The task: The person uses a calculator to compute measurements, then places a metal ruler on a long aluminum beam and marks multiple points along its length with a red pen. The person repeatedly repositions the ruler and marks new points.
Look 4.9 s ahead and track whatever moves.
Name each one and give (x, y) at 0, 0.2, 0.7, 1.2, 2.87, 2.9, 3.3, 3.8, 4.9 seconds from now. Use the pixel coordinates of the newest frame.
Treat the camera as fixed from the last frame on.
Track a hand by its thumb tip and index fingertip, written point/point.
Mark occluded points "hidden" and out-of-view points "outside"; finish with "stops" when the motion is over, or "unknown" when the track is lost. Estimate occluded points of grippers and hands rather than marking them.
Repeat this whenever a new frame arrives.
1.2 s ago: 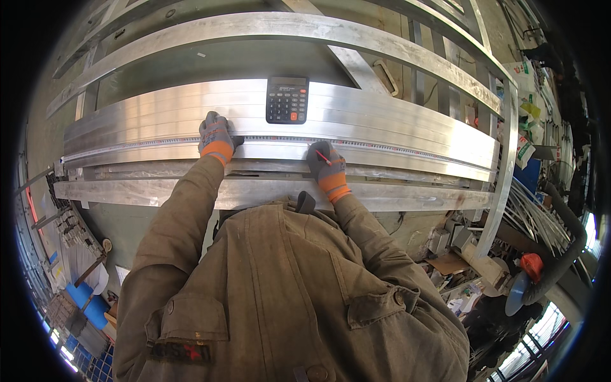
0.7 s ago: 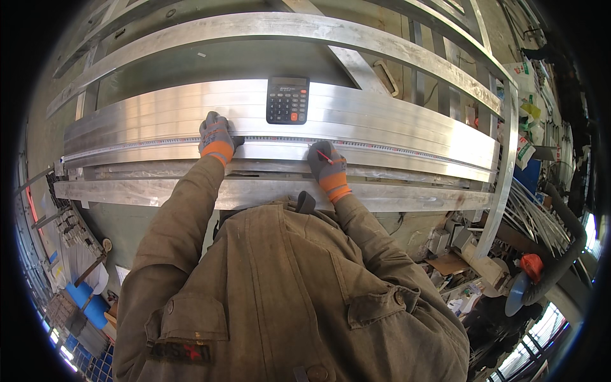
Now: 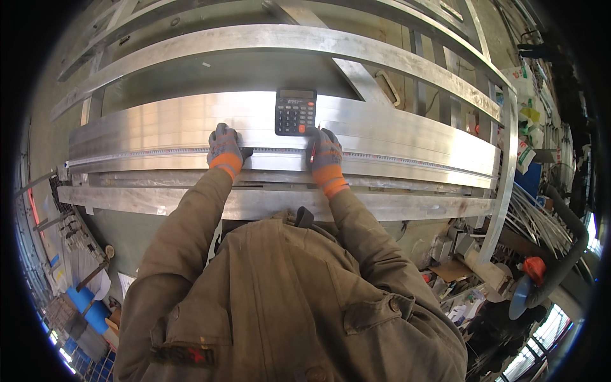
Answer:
red pen: (313, 153) (325, 161) (310, 174) (301, 168) (299, 168) (299, 168) (294, 167) (294, 167) (313, 156)
left hand: (249, 153)/(235, 137) (246, 155)/(233, 138) (217, 151)/(196, 131) stops
right hand: (312, 144)/(311, 128) (317, 148)/(319, 134) (300, 164)/(303, 158) (290, 159)/(292, 158) (287, 159)/(289, 157) (286, 159)/(288, 158) (282, 160)/(283, 158) (281, 160)/(283, 158) (313, 143)/(312, 133)

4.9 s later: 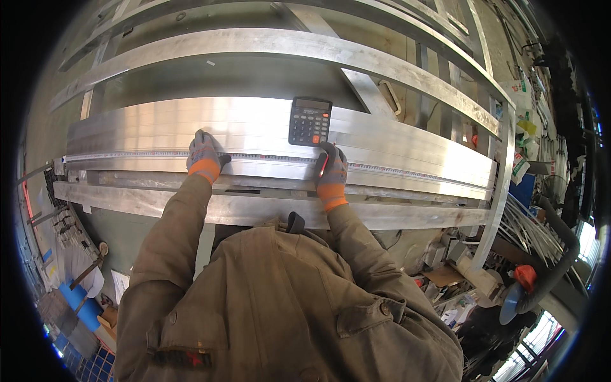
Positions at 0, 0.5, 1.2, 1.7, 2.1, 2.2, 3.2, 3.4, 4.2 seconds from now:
red pen: (324, 166) (302, 188) (284, 184) (278, 177) (281, 174) (281, 174) (269, 173) stops
left hand: (227, 157)/(207, 134) (213, 158)/(194, 134) (190, 154)/(166, 134) stops
right hand: (324, 154)/(323, 143) (294, 175)/(299, 167) (274, 170)/(279, 167) (271, 166)/(271, 163) (271, 163)/(272, 163) (271, 162)/(272, 162) (257, 164)/(258, 163) stops

